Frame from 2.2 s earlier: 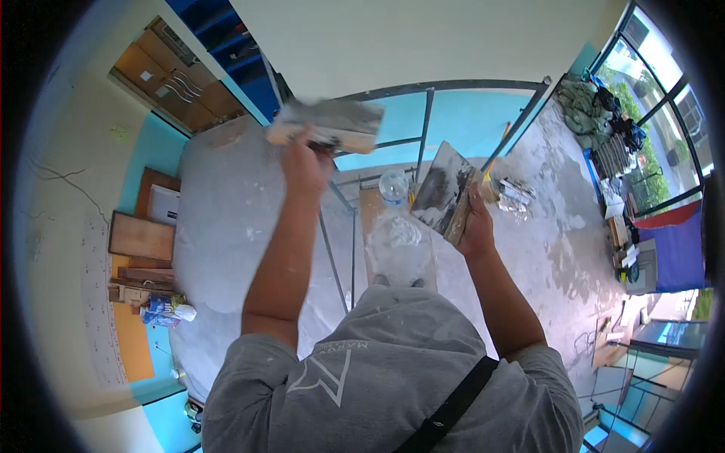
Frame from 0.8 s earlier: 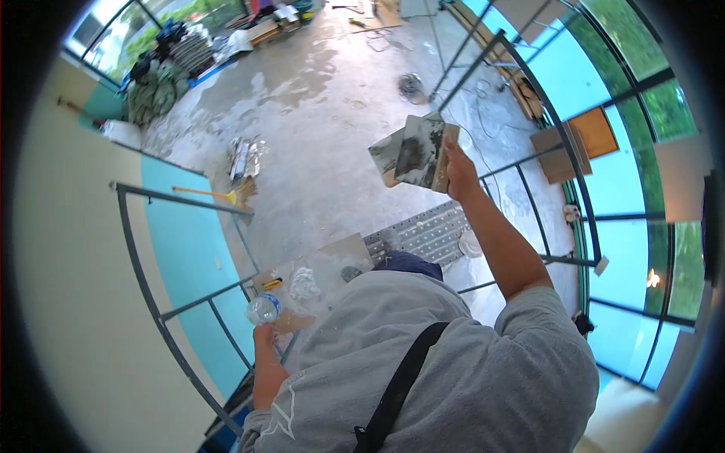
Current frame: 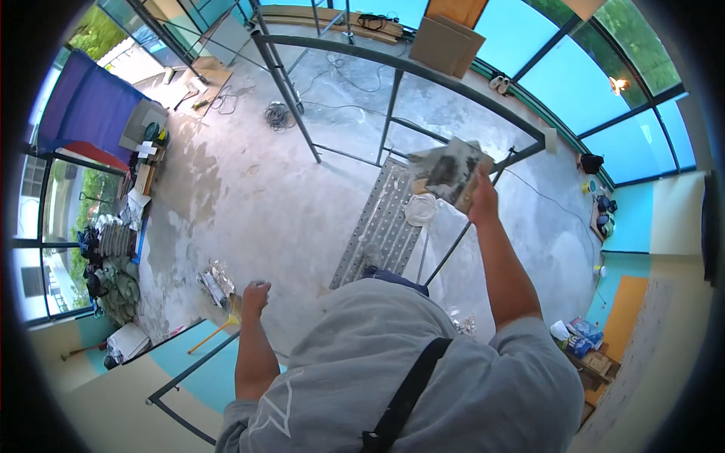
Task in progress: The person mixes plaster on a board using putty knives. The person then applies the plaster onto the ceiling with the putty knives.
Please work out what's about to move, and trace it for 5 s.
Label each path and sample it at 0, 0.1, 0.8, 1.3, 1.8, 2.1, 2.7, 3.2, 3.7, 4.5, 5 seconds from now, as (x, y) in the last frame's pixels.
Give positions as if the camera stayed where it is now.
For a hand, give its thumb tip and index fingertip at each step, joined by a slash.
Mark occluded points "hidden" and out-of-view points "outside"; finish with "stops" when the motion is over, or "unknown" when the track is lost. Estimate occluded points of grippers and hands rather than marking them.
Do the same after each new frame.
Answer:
wide putty knife with grey blade and light wooden handle: (424, 168) (432, 173) (320, 198) (272, 222) (263, 237) (254, 256) (252, 376) (233, 388) (224, 426) (234, 438) (230, 435)
wide putty knife with dark-stained blade and wooden handle: (459, 173) (467, 178) (339, 175) (268, 189) (252, 205) (245, 218) (230, 344) outside hidden hidden hidden
left hand: (270, 284)/(266, 284) (272, 275)/(267, 274) (302, 371)/(306, 374) (391, 358)/(396, 357) (418, 328)/(423, 326) (399, 321)/(403, 322) (254, 324)/(268, 317) outside unknown
right hand: (481, 167)/(468, 163) (488, 172)/(473, 168) (341, 152)/(336, 160) (252, 173)/(258, 182) (233, 191)/(240, 205) (231, 201)/(234, 218) (209, 315)/(223, 332) (213, 374)/(219, 369) (196, 410)/(206, 411) (204, 426)/(214, 424) (200, 421)/(213, 422)

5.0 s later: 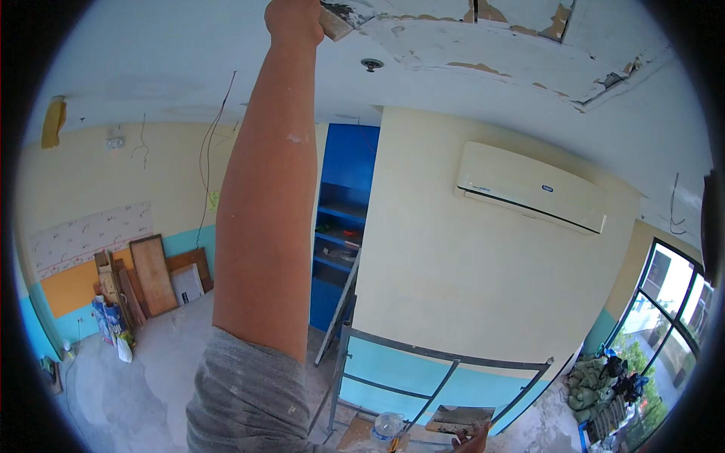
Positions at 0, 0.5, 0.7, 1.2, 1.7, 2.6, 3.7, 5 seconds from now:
wide putty knife with grey blade and light wooden handle: (460, 420) (462, 420) (462, 420) (467, 422) (469, 422) (471, 427) (471, 428) (470, 433)
wide putty knife with dark-stained blade and wooden handle: (339, 18) (337, 14) (335, 11) (344, 13) (326, 10) outside (311, 3) (330, 2)
left hand: (307, 1)/(310, 3) outside/(293, 4) outside/(299, 1) outside outside outside (298, 3)/outside outside
right hand: (488, 427)/(476, 423) (490, 427)/(477, 423) (490, 428)/(479, 425) (496, 430)/(484, 426) (497, 432)/(484, 427) (497, 433)/(485, 431) (499, 436)/(486, 432) (496, 442)/(485, 439)

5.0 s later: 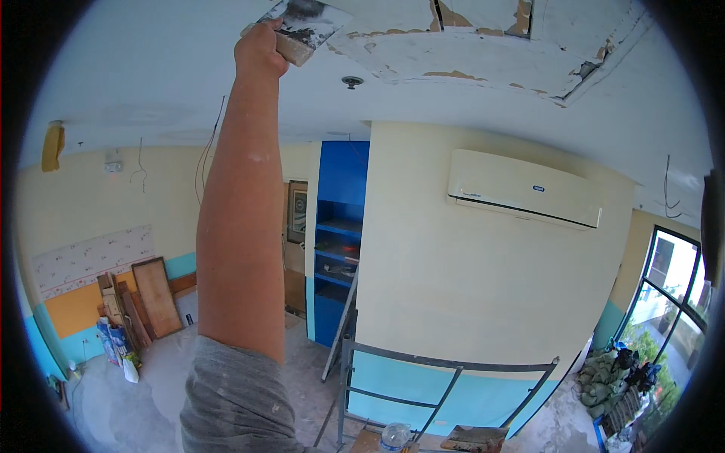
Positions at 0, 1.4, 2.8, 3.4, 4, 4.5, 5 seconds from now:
wide putty knife with dark-stained blade and wooden handle: (301, 26) (294, 32) (299, 29) (303, 26) (304, 27) (296, 30) (287, 42)
left hand: (279, 19)/(273, 24) (265, 33)/(249, 18) (272, 20)/(269, 22) (276, 17)/(276, 18) (275, 18)/(276, 19) (285, 14)/(258, 12) (273, 37)/(258, 32)

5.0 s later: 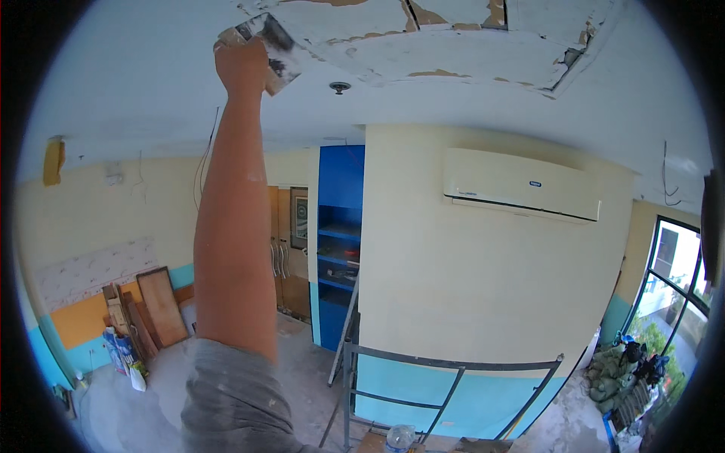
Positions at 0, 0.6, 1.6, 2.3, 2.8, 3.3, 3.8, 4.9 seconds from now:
wide putty knife with grey blade and light wooden handle: (484, 446) (483, 443) (486, 442) (474, 443) (472, 451) outside outside (433, 452)
wide putty knife with dark-stained blade and wooden handle: (270, 52) (277, 33) (269, 41) (253, 71) (235, 17) (234, 89) (420, 432) (430, 399)
left hand: (256, 49)/(242, 44) (254, 29)/(250, 35) (248, 38)/(232, 36) (252, 58)/(229, 59) (233, 20)/(218, 18) (226, 137)/(222, 117) (409, 439)/(409, 430) (416, 412)/(421, 406)
right hand: outside/(493, 451) (504, 450)/(497, 447) (509, 450)/(502, 447) (497, 449)/(490, 448) outside/(490, 452) outside outside (459, 437)/(459, 435)

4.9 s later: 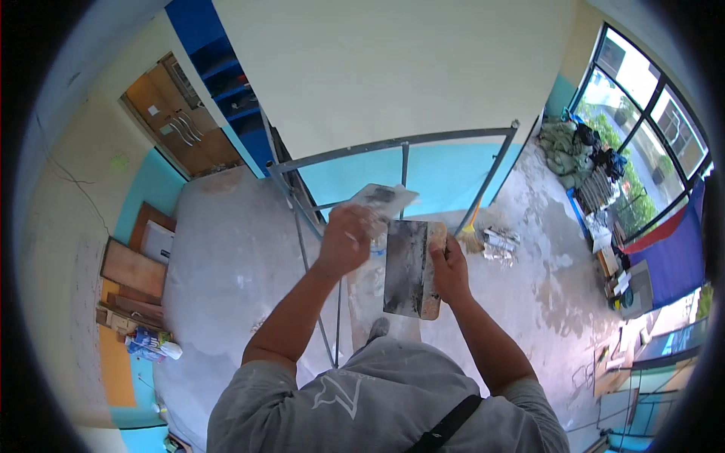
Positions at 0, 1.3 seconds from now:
wide putty knife with grey blade and light wooden handle: (413, 270) (309, 214)
wide putty knife with dark-stained blade and wooden handle: (378, 205) (100, 103)
left hand: (369, 229)/(371, 220) (101, 128)/(83, 125)
right hand: (436, 242)/(435, 237) (317, 191)/(324, 167)

